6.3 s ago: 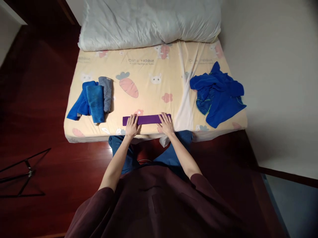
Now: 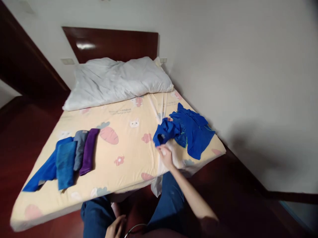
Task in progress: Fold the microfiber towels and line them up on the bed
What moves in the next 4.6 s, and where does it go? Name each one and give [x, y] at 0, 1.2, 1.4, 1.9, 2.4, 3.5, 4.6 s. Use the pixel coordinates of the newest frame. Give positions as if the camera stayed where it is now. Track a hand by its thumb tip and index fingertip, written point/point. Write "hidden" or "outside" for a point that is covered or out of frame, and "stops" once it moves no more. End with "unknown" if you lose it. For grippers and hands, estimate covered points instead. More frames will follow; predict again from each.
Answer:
blue microfiber towel: [165, 132] [133, 197] [133, 197] [117, 213] [121, 225] outside [113, 217]
right hand: [159, 149]/[156, 149] [133, 236]/[125, 235] [145, 217]/[140, 215] [160, 200]/[159, 196] [172, 182]/[181, 181] [188, 215]/[186, 215] [190, 169]/[189, 165]

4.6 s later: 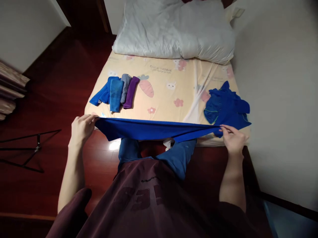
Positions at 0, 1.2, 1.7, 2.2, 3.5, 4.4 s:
blue microfiber towel: [155, 130] [171, 125] [179, 89] [168, 113] stops
left hand: [96, 118]/[98, 118] [118, 96]/[119, 95] [121, 76]/[126, 74] [130, 120]/[132, 118] [145, 114]/[144, 109] [147, 115]/[147, 107]
right hand: [222, 127]/[220, 126] [245, 116]/[241, 115] unknown

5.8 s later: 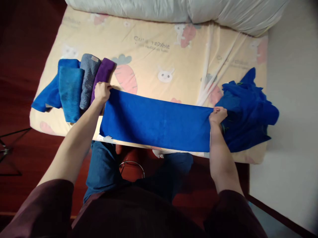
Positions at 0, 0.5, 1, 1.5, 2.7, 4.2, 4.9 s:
left hand: [111, 85]/[112, 85] [125, 98]/[117, 89] [113, 131]/[109, 119] [105, 161]/[104, 150] [106, 160]/[107, 153] [161, 103]/[164, 100] [166, 98]/[166, 95]
right hand: [216, 110]/[214, 108] [200, 111]/[206, 106] [201, 138]/[205, 131] [177, 175]/[182, 164] [155, 168]/[157, 155] [155, 151]/[155, 145] [156, 147]/[154, 146]

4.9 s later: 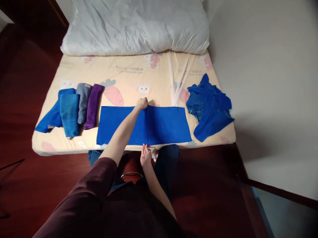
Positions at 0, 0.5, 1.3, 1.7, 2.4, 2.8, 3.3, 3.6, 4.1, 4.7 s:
blue microfiber towel: [146, 125] [144, 125] [138, 111] [122, 106] [117, 120] [111, 166] [120, 155] [116, 102] [128, 126] [129, 129]
left hand: [147, 105]/[147, 103] [145, 104]/[146, 103] [93, 56]/[89, 53] [11, 32]/[11, 22] [17, 54]/[20, 55] [26, 142]/[33, 133] [70, 119]/[67, 115] [53, 70]/[54, 60] [107, 144]/[106, 141] [107, 149]/[107, 148]
right hand: [146, 145]/[145, 145] [146, 146]/[147, 151] [192, 110]/[196, 112] [216, 60]/[223, 67] [208, 80]/[219, 84] [189, 166]/[199, 148] [168, 122]/[178, 118] [166, 83]/[177, 83] [146, 141]/[151, 141] [150, 146]/[152, 144]

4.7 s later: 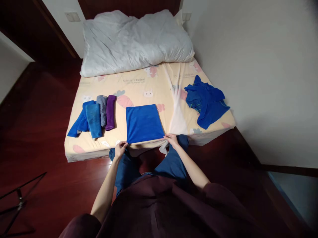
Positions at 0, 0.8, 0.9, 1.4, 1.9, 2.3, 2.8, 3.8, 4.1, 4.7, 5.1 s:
blue microfiber towel: [144, 124] [144, 125] [144, 124] [144, 126] [144, 125] [144, 125] [145, 119] stops
left hand: [128, 142]/[127, 143] [129, 138]/[128, 140] [129, 130]/[127, 134] [128, 109]/[128, 110] [127, 106]/[127, 106] [129, 109]/[128, 109] [129, 103]/[129, 103] [142, 116]/[140, 111] [141, 124]/[139, 118] [139, 142]/[141, 135] [128, 142]/[128, 139]
right hand: [163, 136]/[164, 136] [160, 134]/[162, 136] [158, 127]/[162, 129] [154, 108]/[154, 110] [155, 105]/[155, 108] [153, 107]/[154, 107] [155, 101]/[154, 100] [146, 114]/[146, 108] [148, 121]/[149, 115] [151, 138]/[148, 131] [167, 137]/[165, 133]

